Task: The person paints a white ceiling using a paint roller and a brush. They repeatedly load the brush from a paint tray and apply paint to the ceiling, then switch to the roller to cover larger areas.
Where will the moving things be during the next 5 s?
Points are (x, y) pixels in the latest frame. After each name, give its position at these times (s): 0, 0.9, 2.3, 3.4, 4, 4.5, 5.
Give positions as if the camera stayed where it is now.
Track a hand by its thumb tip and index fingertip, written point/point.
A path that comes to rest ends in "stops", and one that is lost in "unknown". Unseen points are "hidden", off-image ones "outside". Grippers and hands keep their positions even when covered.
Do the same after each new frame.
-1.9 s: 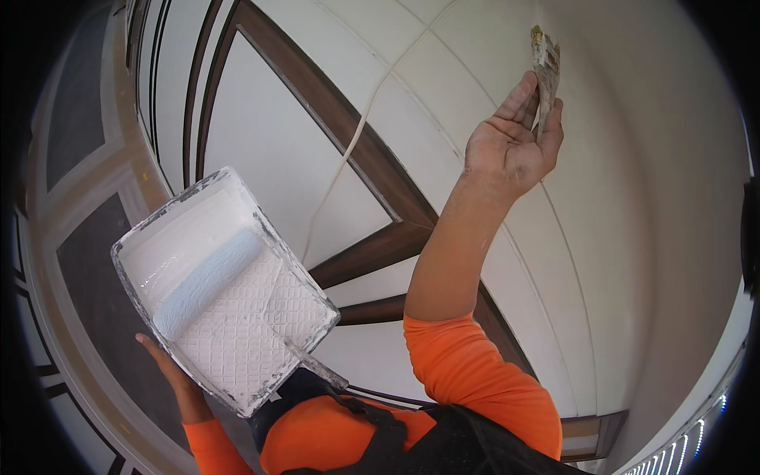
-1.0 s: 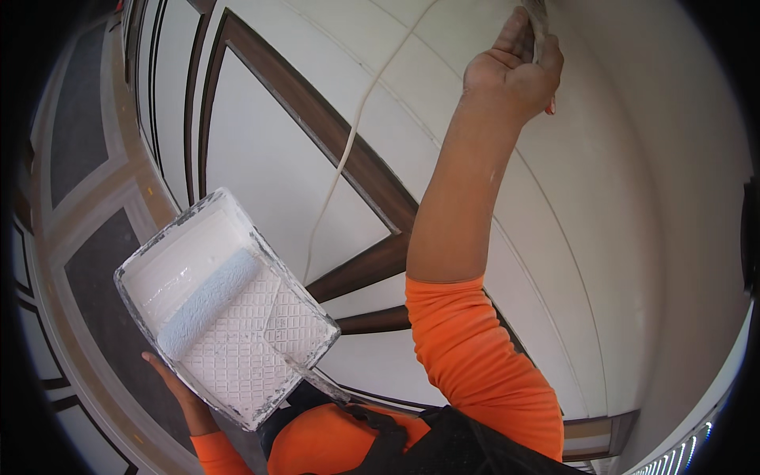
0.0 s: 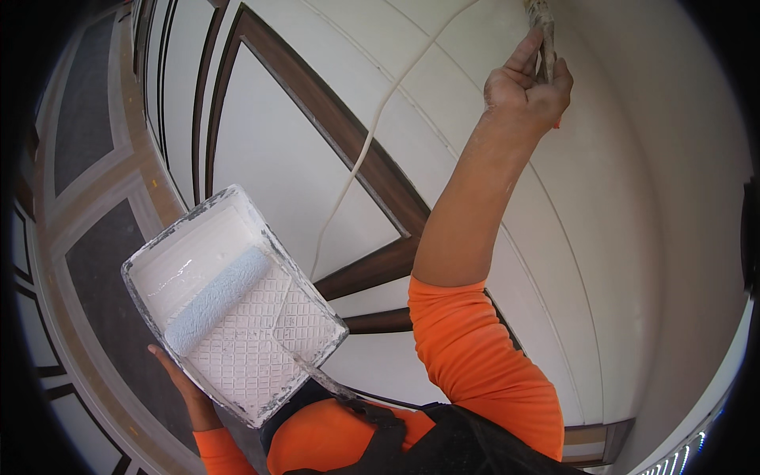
paintbrush with orange-tipped handle: (545, 30) (540, 23) (643, 263) (645, 287) (365, 216) (231, 217) (277, 197)
light blue paint roller: (217, 300) (218, 301) (203, 297) hidden (220, 297) (230, 291) (228, 292)
right hand: (563, 66)/(546, 50) (553, 60)/(541, 42) (629, 287)/(637, 262) (630, 311)/(638, 291) (409, 231)/(401, 205) (227, 214)/(233, 207) (290, 188)/(288, 180)

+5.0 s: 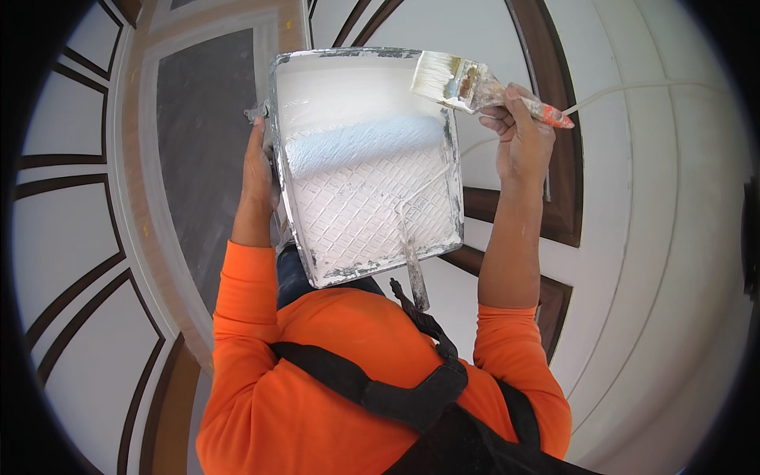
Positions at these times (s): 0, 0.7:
paintbrush with orange-tipped handle: (487, 91) (531, 118)
light blue paint roller: (366, 144) (349, 142)
left hand: (259, 119)/(292, 122) (247, 112)/(280, 109)
right hand: (508, 93)/(503, 85) (551, 149)/(534, 136)

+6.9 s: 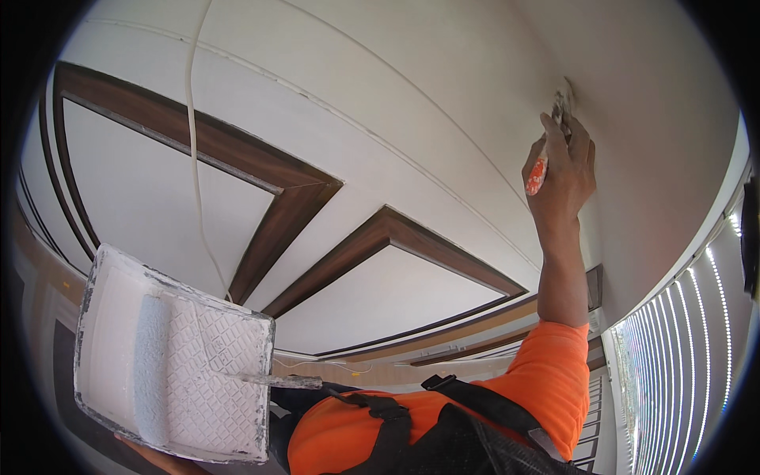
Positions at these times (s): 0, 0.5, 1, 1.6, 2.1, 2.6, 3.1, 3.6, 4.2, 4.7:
paintbrush with orange-tipped handle: (557, 125) (549, 100) (536, 87) (554, 106) (577, 165) (540, 97) (520, 175) (211, 276) (116, 299) (112, 307)
right hand: (549, 140)/(546, 113) (542, 131)/(535, 107) (528, 118)/(521, 103) (540, 135)/(534, 118) (562, 186)/(561, 174) (535, 131)/(531, 122) (508, 180)/(523, 166) (228, 302)/(221, 256) (124, 315)/(114, 293) (124, 323)/(114, 309)

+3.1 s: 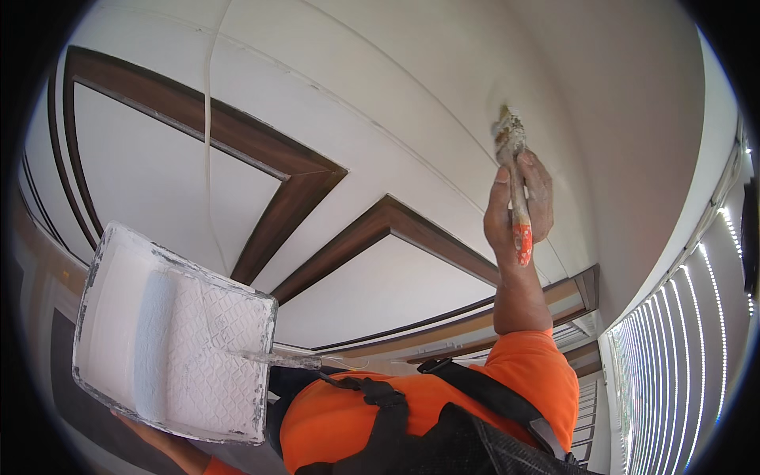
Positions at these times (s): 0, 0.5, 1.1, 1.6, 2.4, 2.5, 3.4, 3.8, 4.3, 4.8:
paintbrush with orange-tipped handle: (513, 164) (221, 249) (122, 274) (117, 283) (143, 217) (145, 218) (130, 247) (100, 313) (85, 67) hidden
left hand: (115, 410)/(114, 398) (115, 411)/(117, 387) (111, 404)/(123, 379) (112, 406)/(126, 380) (112, 410)/(109, 375) (111, 408)/(112, 375) stops
right hand: (502, 169)/(516, 155) (236, 274)/(232, 230) (130, 290)/(120, 269) (128, 300)/(118, 286) (174, 198)/(158, 221) (174, 198)/(157, 222) (188, 229)/(167, 233) (166, 300)/(131, 304) (99, 110)/(76, 105) unknown

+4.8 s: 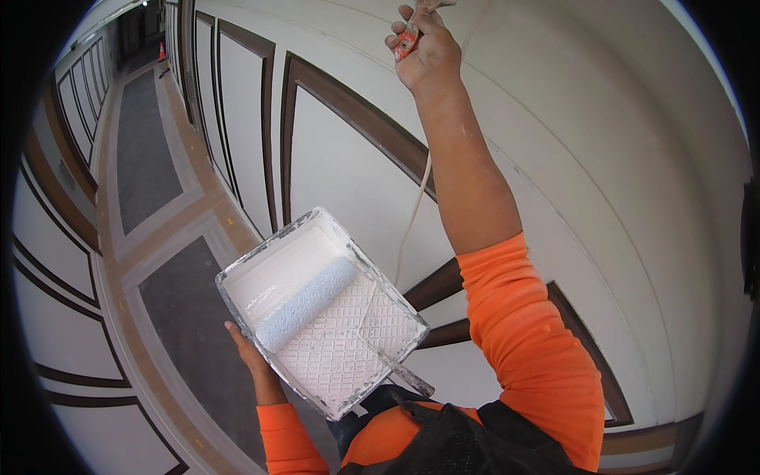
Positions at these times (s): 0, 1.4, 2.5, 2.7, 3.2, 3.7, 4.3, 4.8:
paintbrush with orange-tipped handle: (426, 9) (424, 11) (406, 7) (424, 8) (446, 12) (451, 15) (452, 17) (458, 20)
right hand: (424, 6)/(407, 1) (428, 3)/(415, 2) (400, 5)/outside (418, 5)/outside (441, 20)/(431, 11) (449, 23)/(435, 13) (448, 20)/(436, 13) (458, 28)/(446, 18)

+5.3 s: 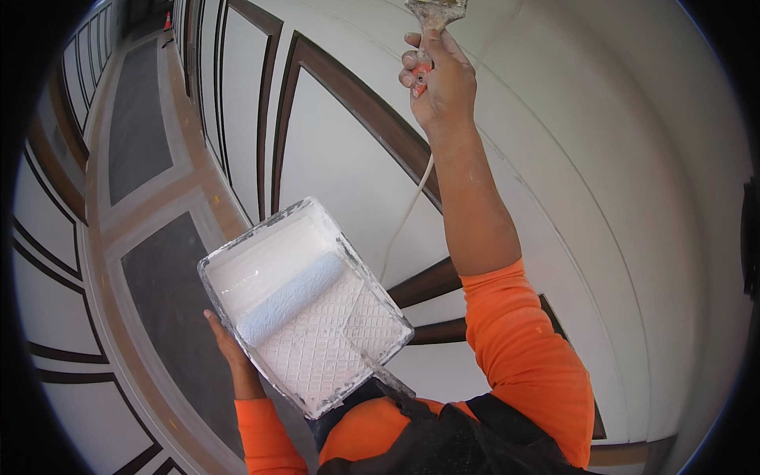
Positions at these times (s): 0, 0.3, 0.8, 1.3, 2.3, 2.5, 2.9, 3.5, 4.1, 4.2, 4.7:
paintbrush with orange-tipped handle: (433, 21) (307, 146) (289, 243) (304, 246) (347, 212) (344, 194) (387, 60) outside (436, 1) outside outside
right hand: (427, 32)/(412, 26) (343, 162)/(331, 147) (331, 223)/(310, 225) (329, 229)/(328, 229) (363, 236)/(349, 231) (359, 217)/(339, 214) (394, 77)/(371, 76) outside (433, 5)/(415, 10) (435, 1)/(419, 3) outside

